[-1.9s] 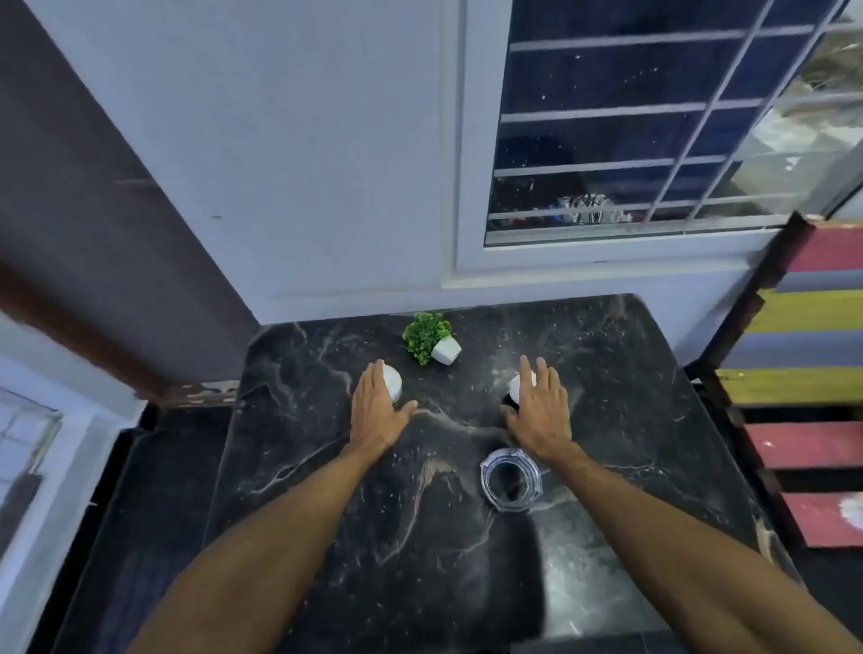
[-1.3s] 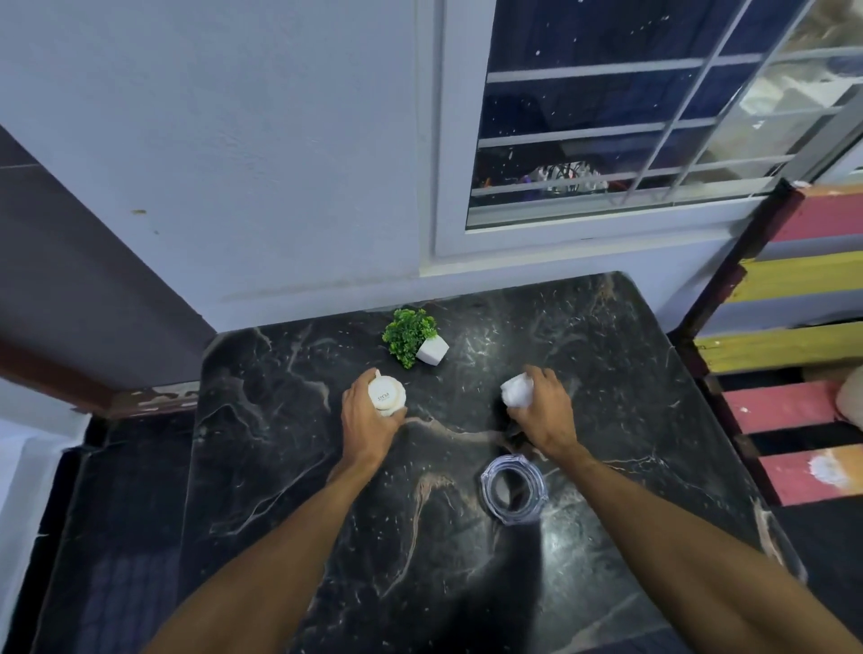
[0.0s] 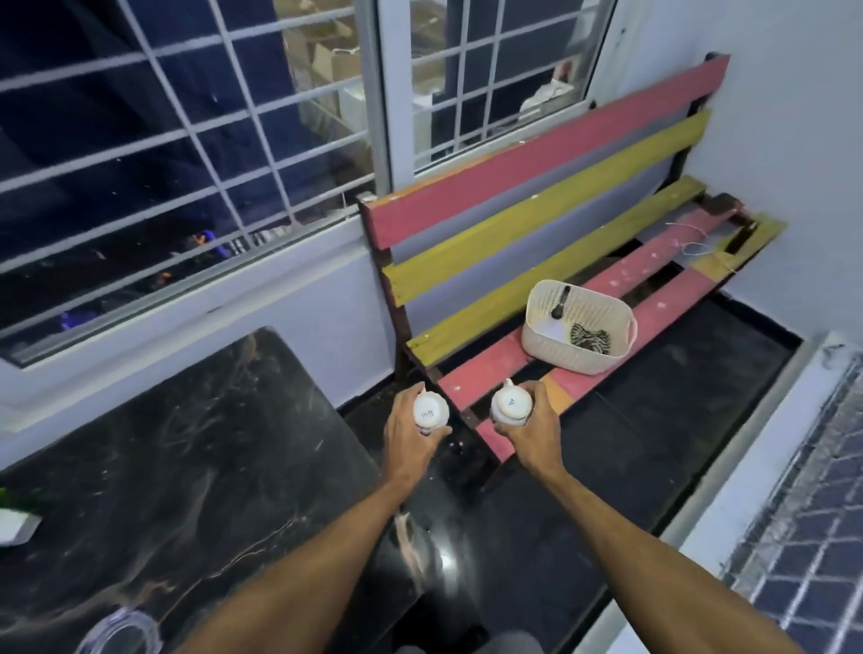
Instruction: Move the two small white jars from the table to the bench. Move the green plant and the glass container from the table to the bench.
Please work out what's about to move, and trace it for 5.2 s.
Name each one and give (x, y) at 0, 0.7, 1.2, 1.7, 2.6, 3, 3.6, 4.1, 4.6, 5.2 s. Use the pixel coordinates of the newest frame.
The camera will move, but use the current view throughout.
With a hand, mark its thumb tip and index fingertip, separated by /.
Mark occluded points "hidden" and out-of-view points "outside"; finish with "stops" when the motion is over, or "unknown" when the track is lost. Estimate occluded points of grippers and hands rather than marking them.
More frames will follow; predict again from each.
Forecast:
small white cup-like jar: (430, 411) (467, 367) stops
small white cup-like jar: (511, 405) (502, 353) stops
small green plant in white pot: (11, 521) (11, 521) (11, 521) (11, 521) (11, 521) (11, 521) (19, 486) (278, 427) (490, 399) (510, 410)
clear glass container: (121, 638) (121, 638) (121, 638) (121, 638) (118, 653) (98, 605) (139, 545) (357, 435) (535, 401) (539, 404)
left hand: (453, 433)/(426, 387) (478, 374)/(460, 352) (485, 381)/(454, 358) (459, 367)/(423, 351) outside (13, 570)/outside (29, 500)/(18, 520) (296, 451)/(277, 454) (508, 410)/(488, 406) (521, 426)/(502, 416)
right hand: (491, 428)/(517, 393) (499, 366)/(507, 349) (499, 370)/(502, 347) (473, 369)/(479, 342) (121, 652)/(125, 617) (119, 581)/(111, 586) (156, 529)/(149, 527) (377, 432)/(374, 425) (556, 399)/(552, 392) (555, 404)/(555, 403)

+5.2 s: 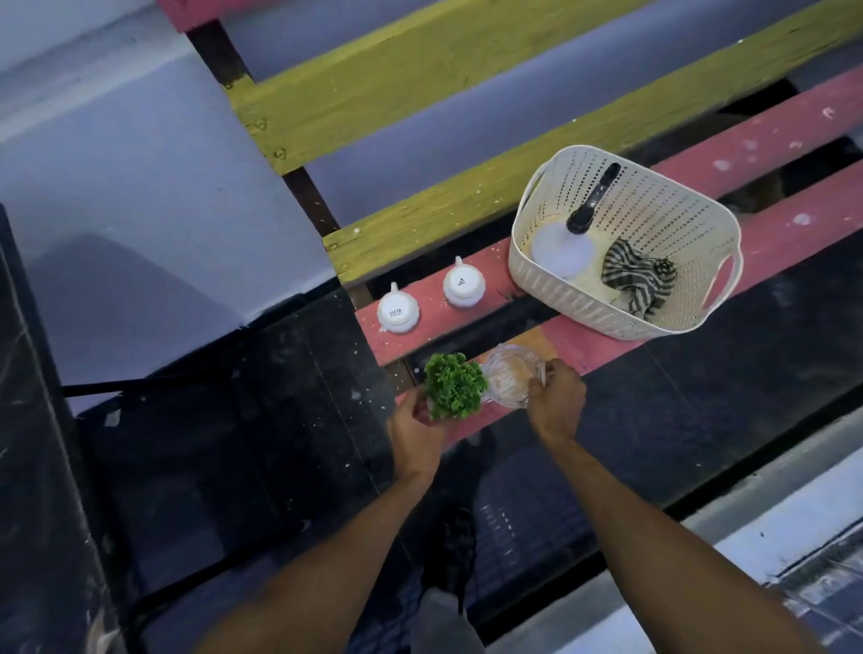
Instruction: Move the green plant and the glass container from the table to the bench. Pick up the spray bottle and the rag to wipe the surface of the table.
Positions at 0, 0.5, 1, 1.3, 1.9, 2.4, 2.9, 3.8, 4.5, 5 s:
small green plant in white pot: (453, 386) (442, 406) stops
white spray bottle with black nozzle: (569, 239) (569, 239) (569, 239) (569, 239) (577, 239) (591, 178) (4, 447) outside outside outside
black and white striped rag: (638, 276) (638, 276) (638, 276) (638, 276) (622, 265) (644, 203) (278, 234) outside outside outside
left hand: (461, 417)/(437, 393) (454, 434)/(432, 401) (426, 401)/(412, 345) (551, 278)/(532, 223) (583, 242)/(581, 223) (612, 143)/(597, 142) outside outside outside outside
right hand: (536, 384)/(536, 381) (524, 383)/(546, 366) (561, 386)/(590, 357) (631, 305)/(651, 280) (624, 276)/(625, 251) (667, 227)/(647, 207) (299, 266)/(286, 203) outside outside outside

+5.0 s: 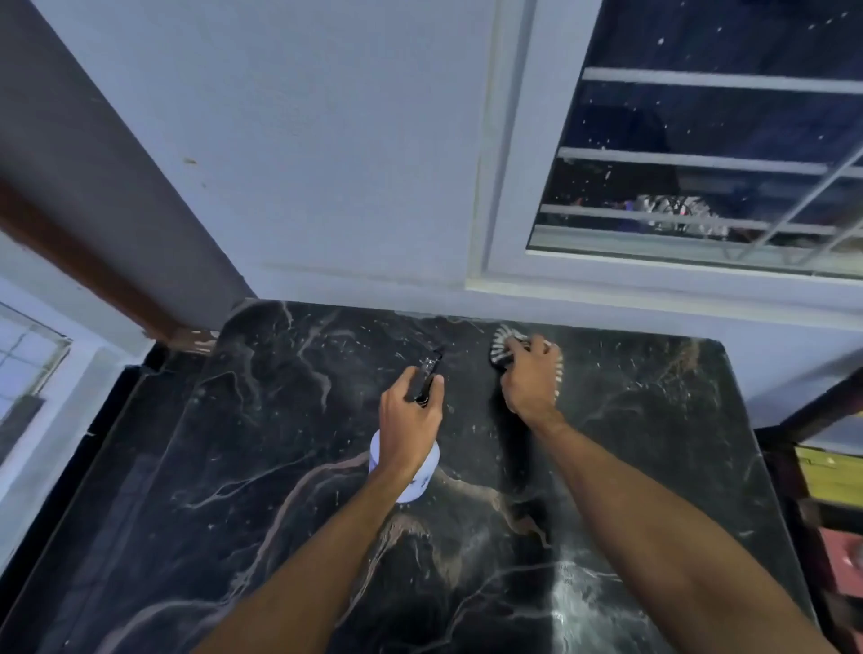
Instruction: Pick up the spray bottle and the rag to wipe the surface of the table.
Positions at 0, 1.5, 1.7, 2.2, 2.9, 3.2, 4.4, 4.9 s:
white spray bottle with black nozzle: (409, 442) (585, 442) (578, 456) (383, 514) (170, 473) (142, 451) (269, 579) outside
black and white striped rag: (514, 351) (666, 345) (641, 382) (514, 389) (324, 350) (250, 339) (411, 404) (326, 448)
left hand: (435, 378)/(432, 396) (600, 374)/(604, 391) (595, 383)/(594, 404) (416, 413)/(403, 452) (204, 383)/(203, 396) (172, 368)/(173, 388) (286, 469)/(290, 500) (215, 560)/(225, 596)
right hand: (514, 377)/(509, 349) (671, 370)/(666, 342) (654, 407)/(634, 376) (532, 403)/(516, 375) (338, 361)/(326, 343) (264, 349)/(248, 330) (434, 419)/(411, 395) (353, 454)/(324, 438)

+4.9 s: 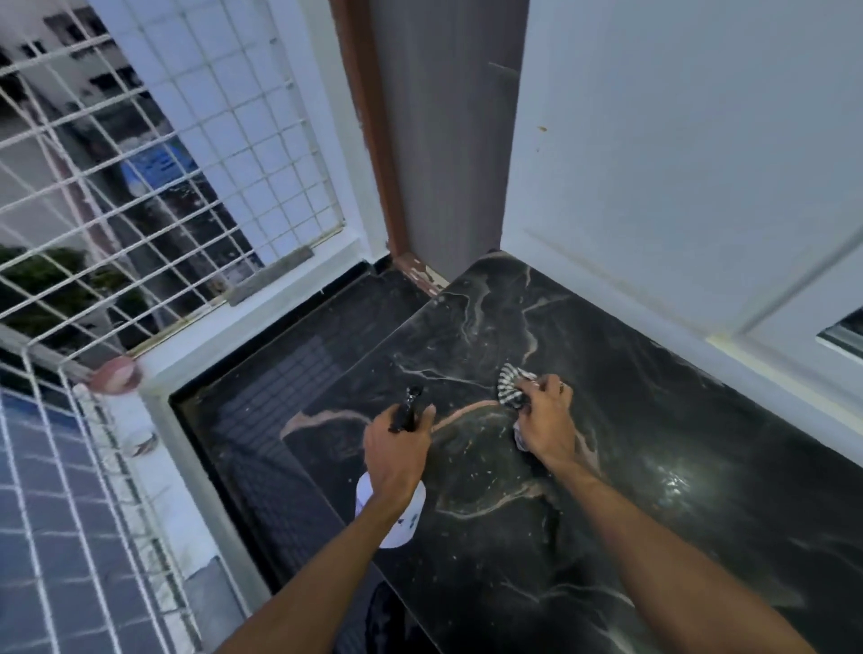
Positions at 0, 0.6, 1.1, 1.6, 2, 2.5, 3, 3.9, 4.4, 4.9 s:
white spray bottle with black nozzle: (394, 483) (317, 429) (296, 436) (312, 592) outside (258, 613) (252, 518) outside outside outside
black and white striped rag: (515, 391) (431, 310) (399, 360) (465, 426) (379, 489) (339, 425) (360, 392) (562, 536) (404, 520) (422, 584)
left hand: (428, 406)/(425, 432) (356, 365)/(343, 389) (342, 373)/(330, 392) (361, 493)/(348, 529) (343, 547)/(328, 589) (294, 515)/(271, 555) (297, 445)/(277, 474) (443, 620)/outside (363, 613)/outside (397, 598)/(377, 641)
right hand: (534, 410)/(517, 384) (439, 331)/(430, 310) (418, 373)/(399, 353) (481, 446)/(463, 419) (412, 508)/(377, 488) (356, 447)/(338, 422) (379, 415)/(360, 391) (577, 573)/(560, 526) (423, 544)/(399, 511) (455, 621)/(422, 571)

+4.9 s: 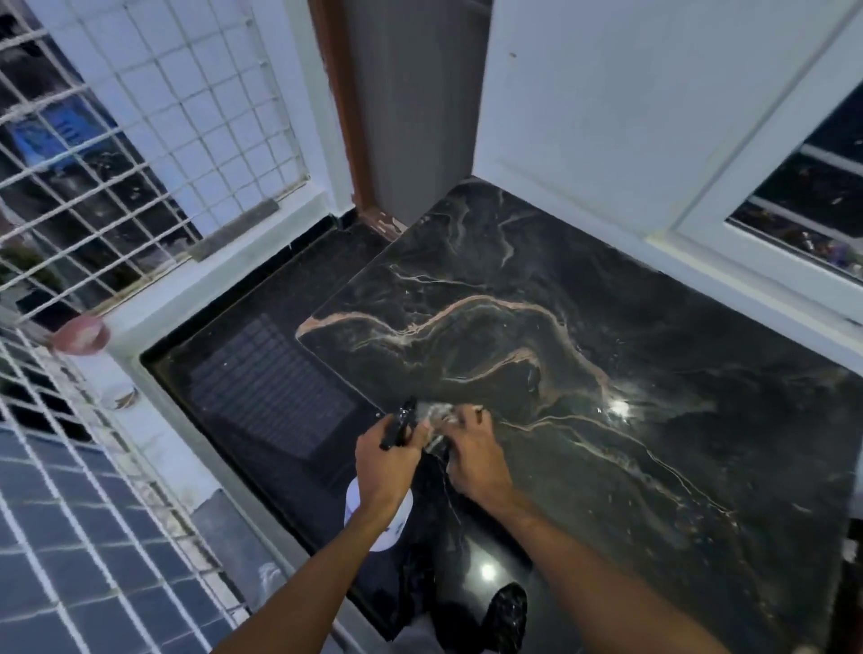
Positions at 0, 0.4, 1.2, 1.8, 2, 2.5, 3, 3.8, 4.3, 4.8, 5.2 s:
white spray bottle with black nozzle: (382, 490) (475, 511) (425, 332) (349, 277) (351, 283) (435, 359) (548, 527) (511, 461) (485, 478) (546, 549) (641, 606)
black and white striped rag: (437, 425) (613, 437) (575, 313) (424, 267) (409, 296) (557, 399) (720, 587) (574, 439) (671, 578) outside (795, 643)
left hand: (424, 423)/(414, 446) (537, 455)/(511, 476) (476, 285)/(453, 304) (396, 238)/(377, 250) (400, 242)/(382, 259) (502, 324)/(477, 340) (631, 513)/(598, 521) (589, 441)/(565, 451) (569, 478)/(530, 478) (635, 564)/(599, 560) (743, 617)/(701, 613)
right hand: (466, 447)/(436, 415) (624, 461)/(615, 429) (569, 337)/(577, 316) (437, 287)/(425, 266) (424, 314)/(406, 290) (564, 433)/(561, 399) (719, 626)/(724, 585) (585, 473)/(576, 436) (665, 616)/(675, 577) outside outside/(808, 644)

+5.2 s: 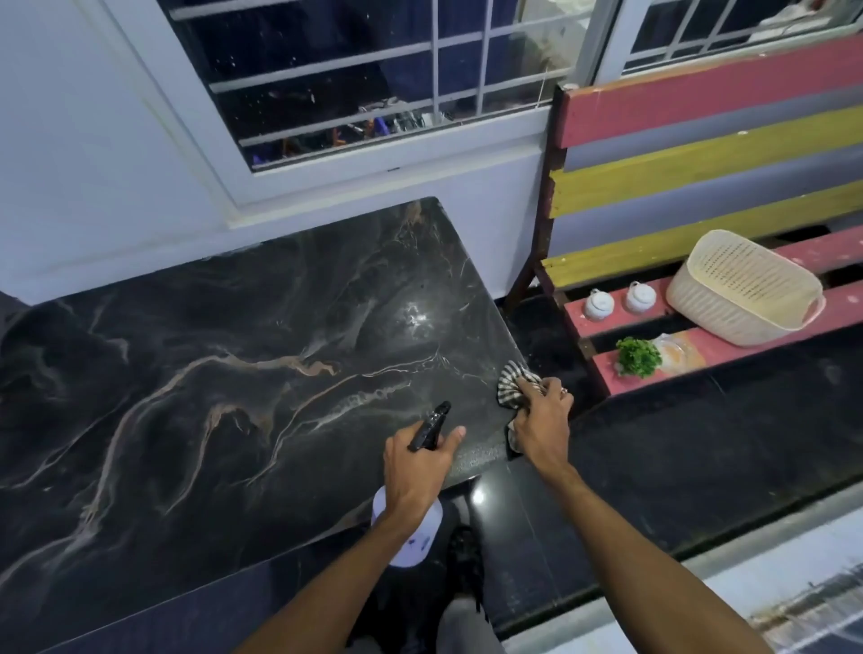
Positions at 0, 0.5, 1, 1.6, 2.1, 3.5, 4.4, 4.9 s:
white spray bottle with black nozzle: (410, 500) (325, 453) (222, 448) (146, 425) (228, 364) (168, 333) outside outside
black and white striped rag: (516, 391) (438, 335) (300, 357) (283, 309) (317, 312) (250, 254) (30, 312) (20, 400)
left hand: (462, 427)/(437, 459) (353, 373)/(341, 405) (254, 373)/(235, 406) (177, 350)/(164, 376) (263, 300)/(243, 325) (184, 270)/(178, 297) outside outside
right hand: (533, 411)/(521, 383) (447, 357)/(435, 332) (323, 365)/(299, 349) (294, 321)/(282, 304) (337, 324)/(314, 306) (267, 265)/(250, 250) (49, 316)/(32, 302) (51, 406)/(3, 403)

